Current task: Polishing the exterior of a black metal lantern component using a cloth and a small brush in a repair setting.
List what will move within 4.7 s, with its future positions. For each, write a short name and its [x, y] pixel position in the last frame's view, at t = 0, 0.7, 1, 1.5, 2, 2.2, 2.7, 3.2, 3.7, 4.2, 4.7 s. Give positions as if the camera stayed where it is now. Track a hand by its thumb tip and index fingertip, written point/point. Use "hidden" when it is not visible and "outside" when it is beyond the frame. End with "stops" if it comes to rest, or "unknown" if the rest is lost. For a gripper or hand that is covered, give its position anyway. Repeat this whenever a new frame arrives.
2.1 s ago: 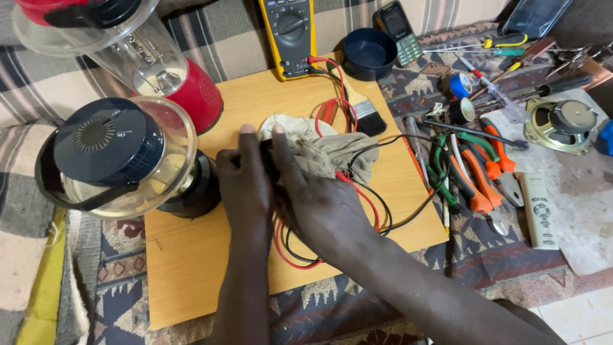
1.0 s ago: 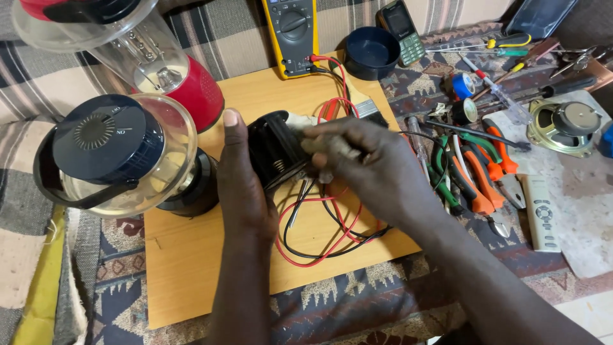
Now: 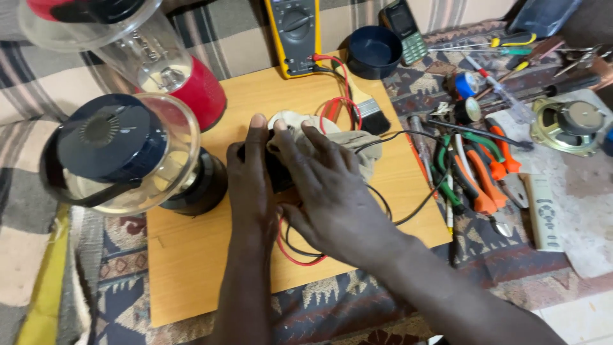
black cylindrical battery holder: [274, 167] [277, 166] [271, 163] [275, 162] [272, 164] [269, 162] [273, 162] [268, 159] [264, 156] [264, 158] [272, 162]
beige cleaning cloth: [335, 147] [326, 153] [328, 152] [332, 148] [326, 152] [327, 151] [328, 147] [306, 144] [331, 127] [324, 151] [335, 147]
left hand: [257, 122]/[266, 141] [267, 124]/[266, 145] [254, 121]/[259, 135] [263, 122]/[262, 141] [258, 122]/[260, 139] [247, 122]/[251, 136] [260, 122]/[258, 144] [231, 118]/[275, 116] [212, 119]/[245, 104] [233, 125]/[247, 145] [251, 119]/[266, 139]
right hand: [280, 209]/[282, 131] [285, 195]/[286, 130] [285, 190]/[286, 115] [288, 189]/[287, 125] [282, 195]/[290, 113] [283, 190]/[287, 108] [295, 183]/[287, 119] [304, 166]/[286, 117] [351, 99]/[344, 100] [279, 200]/[267, 145] [294, 186]/[273, 127]

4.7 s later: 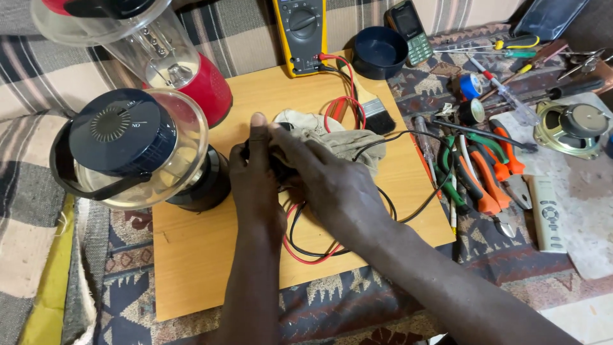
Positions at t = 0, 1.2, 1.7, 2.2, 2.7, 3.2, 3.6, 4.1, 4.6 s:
beige cleaning cloth: [339, 147] [329, 149] [343, 148] [336, 150] [341, 147] [339, 149] [345, 145] [337, 146] [316, 154]
left hand: [256, 119]/[270, 139] [260, 124]/[264, 144] [269, 123]/[267, 145] [254, 125]/[258, 139] [259, 123]/[262, 148] [265, 121]/[264, 147] [272, 122]/[269, 148] [260, 121]/[265, 134] [278, 119]/[285, 133]
right hand: [297, 185]/[278, 127] [281, 191]/[276, 134] [289, 191]/[280, 141] [284, 190]/[283, 131] [295, 182]/[283, 127] [285, 188]/[281, 126] [292, 187]/[289, 141] [288, 185]/[276, 143] [281, 195]/[287, 144]

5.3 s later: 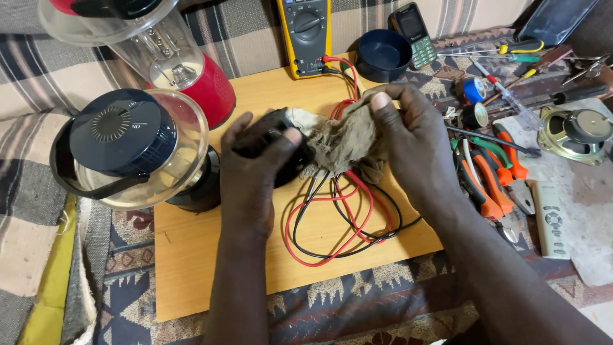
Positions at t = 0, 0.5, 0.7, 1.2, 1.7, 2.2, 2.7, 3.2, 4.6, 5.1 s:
black cylindrical battery holder: [274, 147] [283, 137] [290, 145] [308, 152] [311, 151] [304, 159] [281, 128] [267, 136] [289, 155] [304, 163]
beige cleaning cloth: [347, 137] [365, 127] [330, 129] [337, 136] [335, 133] [306, 127] [356, 138] [363, 126] [311, 141] [320, 134]
left hand: [292, 138]/[250, 115] [308, 157]/[261, 104] [327, 159]/[290, 118] [337, 166]/[308, 120] [342, 164]/[307, 119] [319, 171]/[301, 133] [325, 136]/[262, 116] [312, 141]/[254, 132] [312, 161]/[292, 147] [329, 163]/[306, 135]
right hand: [376, 101]/[369, 108] [384, 114]/[368, 90] [327, 138]/[322, 116] [326, 123]/[330, 139] [332, 114]/[354, 148] [308, 147]/[302, 131] [365, 97]/[362, 130] [382, 96]/[369, 110] [296, 174]/[305, 130] [304, 148]/[316, 136]

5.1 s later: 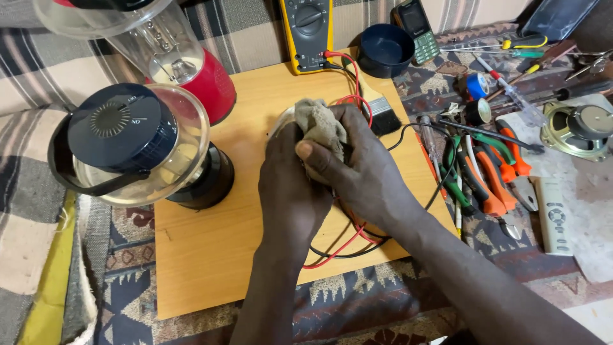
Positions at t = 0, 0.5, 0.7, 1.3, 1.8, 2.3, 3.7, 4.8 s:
black cylindrical battery holder: [305, 161] [326, 165] [308, 157] [309, 162] [328, 165] [328, 154] [282, 139] [306, 145]
beige cleaning cloth: [321, 131] [339, 122] [324, 133] [326, 129] [338, 115] [350, 107] [330, 134] [353, 116]
left hand: [330, 161]/[306, 132] [325, 150]/[320, 138] [319, 151]/[302, 129] [323, 165]/[315, 136] [318, 163]/[315, 137] [327, 156]/[317, 123] [305, 129]/[265, 120] [335, 155]/[298, 118]
right hand: [304, 145]/[317, 133] [323, 124]/[339, 128] [310, 140]/[316, 131] [304, 144]/[319, 137] [318, 121]/[329, 119] [326, 110]/[333, 95] [313, 137]/[325, 143] [332, 109]/[329, 109]

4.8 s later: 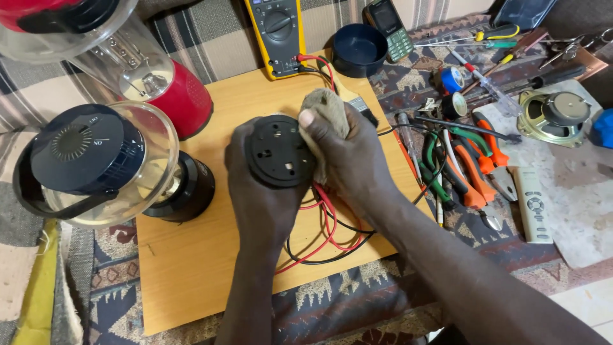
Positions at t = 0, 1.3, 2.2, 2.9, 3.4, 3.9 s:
black cylindrical battery holder: [281, 152] [285, 166] [296, 169] [279, 157] [257, 159] [266, 159]
beige cleaning cloth: [326, 121] [320, 139] [314, 132] [304, 138] [282, 144] [301, 129]
left hand: [312, 160]/[270, 126] [306, 186]/[286, 133] [299, 165]/[286, 123] [295, 158]/[289, 136] [292, 174]/[264, 133] [292, 183]/[264, 126]
right hand: [303, 116]/[302, 114] [296, 124]/[316, 160] [284, 131]/[297, 140] [271, 144]/[296, 130] [270, 183]/[276, 121] [286, 145]/[291, 144]

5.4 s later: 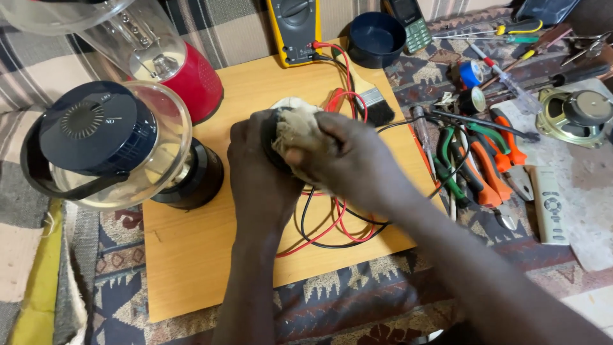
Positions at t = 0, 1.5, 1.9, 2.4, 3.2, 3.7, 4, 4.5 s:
black cylindrical battery holder: [277, 144] [288, 142] [302, 142] [309, 148] [300, 140] [300, 138] [309, 123] [301, 127]
beige cleaning cloth: [302, 136] [322, 124] [336, 112] [337, 116] [346, 125] [352, 123] [364, 115] [360, 119]
left hand: [304, 149]/[282, 125] [324, 156]/[287, 112] [329, 154]/[300, 106] [335, 164]/[304, 119] [334, 149]/[302, 111] [339, 154]/[293, 104] [301, 139]/[284, 105] [289, 130]/[284, 111]
right hand: [289, 157]/[294, 156] [302, 134]/[304, 122] [315, 100]/[311, 113] [307, 106]/[319, 114] [316, 129]/[318, 104] [309, 133]/[326, 113] [339, 116]/[344, 88] [338, 124]/[342, 93]

